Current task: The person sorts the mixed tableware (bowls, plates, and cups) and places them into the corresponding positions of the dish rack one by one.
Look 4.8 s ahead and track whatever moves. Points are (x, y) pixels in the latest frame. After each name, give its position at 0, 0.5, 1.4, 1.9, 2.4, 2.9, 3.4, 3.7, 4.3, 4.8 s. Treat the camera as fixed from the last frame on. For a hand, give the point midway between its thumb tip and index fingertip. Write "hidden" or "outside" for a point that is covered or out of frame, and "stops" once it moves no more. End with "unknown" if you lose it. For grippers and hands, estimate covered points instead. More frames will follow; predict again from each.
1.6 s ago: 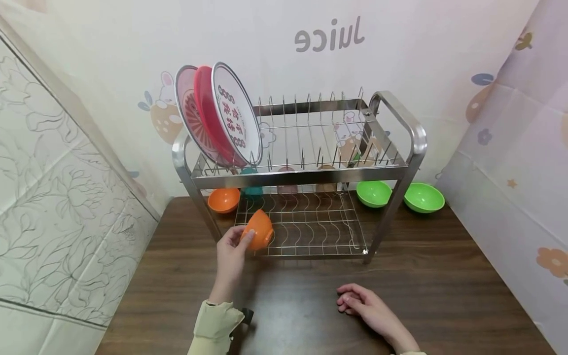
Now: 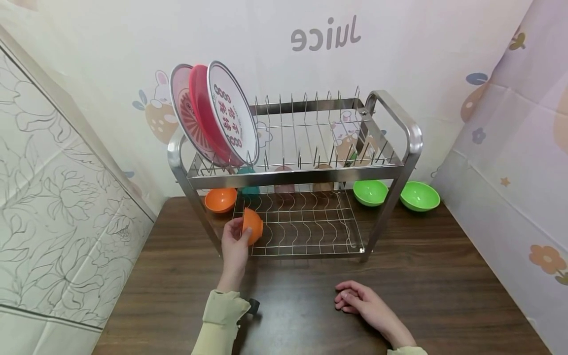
left hand: (254, 224) (254, 220) (262, 250) (272, 270) (278, 276) stops
right hand: (348, 294) (349, 293) (349, 292) (348, 293) (348, 293) (381, 273) (404, 246) (411, 233) (427, 211) (427, 207)

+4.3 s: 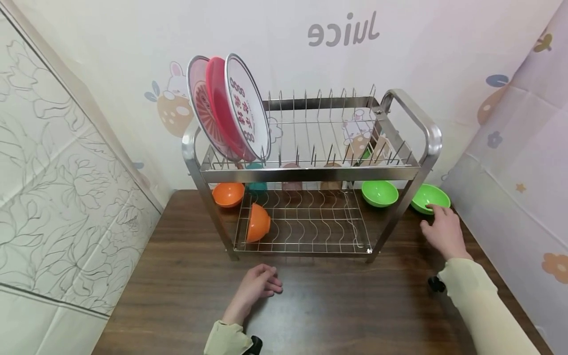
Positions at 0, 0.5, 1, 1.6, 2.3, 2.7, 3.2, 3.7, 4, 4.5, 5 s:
green bowl: (430, 199) (430, 199) (431, 203) (443, 217) (420, 262) (410, 286) (371, 303) (332, 318) (323, 318) (329, 318) (328, 313)
left hand: (285, 274) (284, 274) (285, 273) (284, 274) (284, 274) (285, 274) (296, 284) (318, 304) (322, 315) (319, 315) (317, 316)
right hand: (438, 214) (438, 210) (436, 216) (437, 227) (419, 254) (407, 280) (378, 304) (354, 315) (350, 315) (356, 311) (357, 300)

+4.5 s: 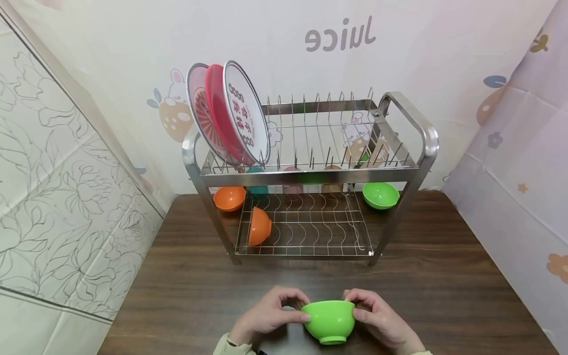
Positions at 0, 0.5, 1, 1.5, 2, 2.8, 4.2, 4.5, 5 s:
green bowl: (328, 320) (328, 316) (321, 300) (303, 271) (289, 245) (281, 228) (275, 227) stops
left hand: (319, 318) (317, 319) (314, 311) (302, 286) (291, 257) (285, 235) (279, 236) (278, 238) (271, 244)
right hand: (357, 314) (358, 302) (353, 293) stops

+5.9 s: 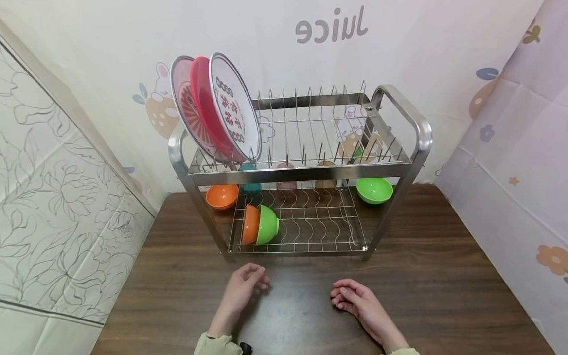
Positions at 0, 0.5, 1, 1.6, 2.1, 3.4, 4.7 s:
green bowl: (375, 190) (375, 190) (375, 190) (375, 190) (375, 190) (374, 195) (401, 219)
right hand: (346, 291) (345, 291) (370, 277) (401, 240) (394, 218) (383, 208) (398, 229)

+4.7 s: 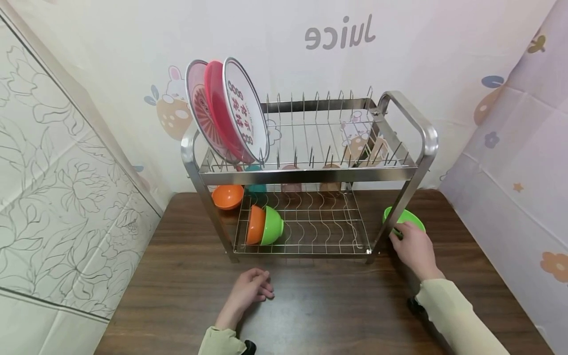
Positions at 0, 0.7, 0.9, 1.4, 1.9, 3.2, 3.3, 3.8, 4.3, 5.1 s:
green bowl: (405, 223) (414, 250) (410, 260) (377, 277) (337, 298) (329, 333) (329, 332) (326, 329) (317, 295) (301, 243)
left hand: (277, 277) (277, 276) (278, 277) (281, 280) (289, 277) (321, 341) (321, 342) (318, 336) (310, 308) (303, 255)
right hand: (402, 232) (412, 258) (411, 268) (386, 290) (348, 310) (352, 311) (352, 309) (356, 299) (361, 296) (362, 298)

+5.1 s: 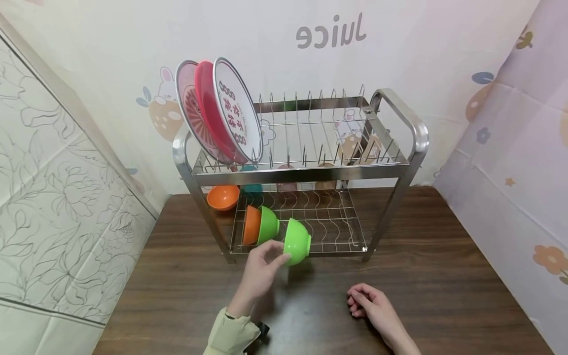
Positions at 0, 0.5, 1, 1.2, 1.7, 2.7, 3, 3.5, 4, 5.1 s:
green bowl: (296, 242) (289, 230) (286, 225) stops
left hand: (298, 254) (295, 237) (290, 233) (287, 233) (285, 237) (271, 261) (257, 270) (199, 257) (207, 235) (227, 212)

